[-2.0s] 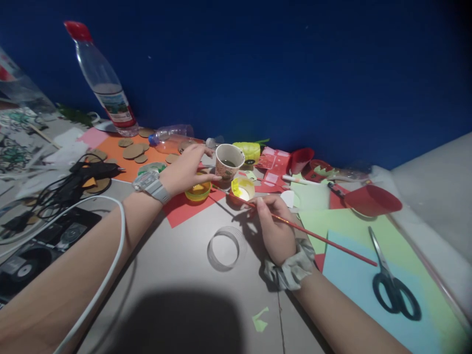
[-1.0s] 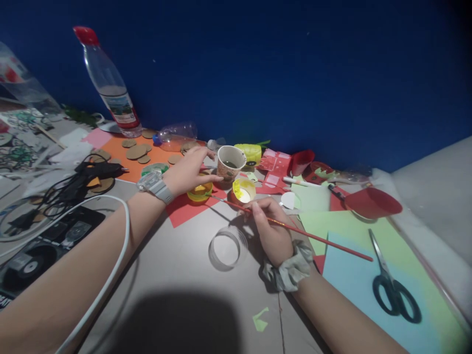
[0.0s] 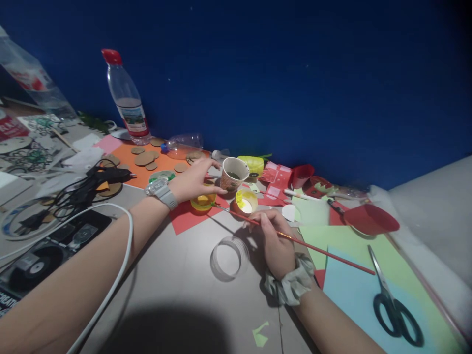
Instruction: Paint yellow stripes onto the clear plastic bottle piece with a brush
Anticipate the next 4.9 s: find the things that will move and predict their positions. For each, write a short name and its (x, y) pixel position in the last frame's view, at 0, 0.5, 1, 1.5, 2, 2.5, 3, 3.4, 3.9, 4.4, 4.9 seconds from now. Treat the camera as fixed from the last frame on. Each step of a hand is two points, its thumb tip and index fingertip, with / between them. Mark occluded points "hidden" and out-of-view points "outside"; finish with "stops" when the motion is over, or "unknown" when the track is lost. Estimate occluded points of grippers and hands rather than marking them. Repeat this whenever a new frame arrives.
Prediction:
left hand: (226, 191)/(223, 169) (223, 193)/(223, 167) (223, 185)/(219, 172) (225, 185)/(213, 178) (225, 185)/(212, 178) (228, 192)/(218, 173) (228, 193)/(220, 175) stops

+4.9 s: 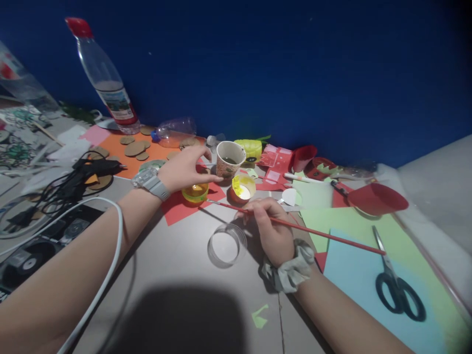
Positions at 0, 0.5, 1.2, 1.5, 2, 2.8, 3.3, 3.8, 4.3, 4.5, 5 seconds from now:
long red paintbrush: (296, 226) (299, 218) (294, 208) (283, 213) (282, 216) (285, 220) (283, 220) (287, 223) stops
left hand: (221, 179)/(212, 163) (218, 172)/(210, 162) (220, 178)/(212, 169) (218, 171)/(210, 166) (214, 166)/(206, 164) (216, 168)/(206, 165) (216, 169)/(207, 165) (219, 179)/(211, 167) (219, 185)/(214, 169) (220, 184)/(215, 170) (220, 180)/(215, 168)
right hand: (255, 204)/(250, 213) (275, 200)/(254, 208) (266, 192)/(256, 203) (260, 196)/(248, 204) (249, 198)/(244, 205) (251, 198)/(245, 205) (250, 199)/(245, 205) (251, 200)/(246, 206) (247, 205)/(242, 212) (249, 203)/(243, 209) (249, 203)/(243, 208)

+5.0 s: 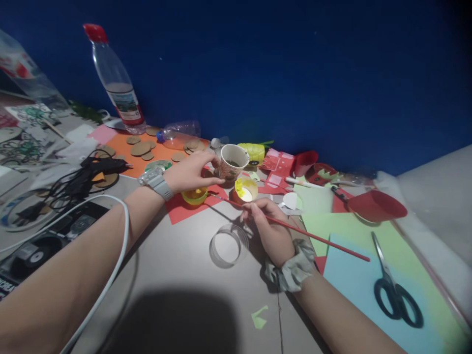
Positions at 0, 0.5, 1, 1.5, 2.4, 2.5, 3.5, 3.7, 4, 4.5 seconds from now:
long red paintbrush: (288, 226) (287, 228) (291, 225) (287, 225) (286, 224) (284, 225) (283, 224) (288, 222) (282, 226) (282, 218)
left hand: (224, 182)/(219, 170) (223, 183)/(219, 170) (223, 170)/(221, 163) (220, 169)/(213, 161) (218, 168)/(210, 161) (218, 168)/(210, 160) (220, 173)/(213, 163) stops

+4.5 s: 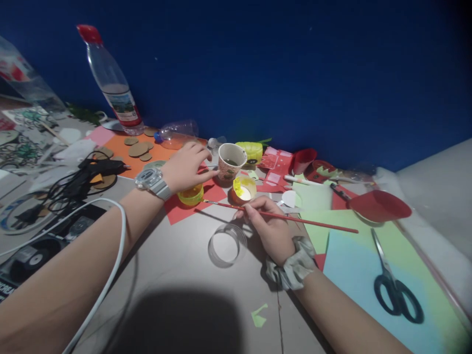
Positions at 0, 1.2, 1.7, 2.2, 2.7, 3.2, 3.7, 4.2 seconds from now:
long red paintbrush: (280, 216) (286, 221) (288, 223) (283, 220) (279, 221) (283, 221) (277, 223) (282, 219)
left hand: (219, 173)/(211, 163) (220, 174)/(212, 165) (219, 175)/(211, 165) (218, 174)/(211, 166) (219, 175)/(212, 165) (220, 175)/(213, 166) (222, 179)/(216, 169) (221, 173)/(217, 171)

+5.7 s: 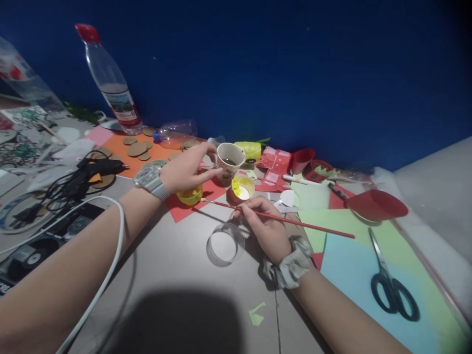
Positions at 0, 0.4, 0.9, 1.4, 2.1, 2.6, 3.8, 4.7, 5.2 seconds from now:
left hand: (221, 170)/(219, 156) (206, 154)/(200, 151) (208, 161)/(205, 159) (210, 163)/(206, 159) (213, 164)/(207, 160) (213, 165)/(207, 161) (213, 164)/(207, 162) (180, 113)/(200, 136) (147, 71)/(211, 108)

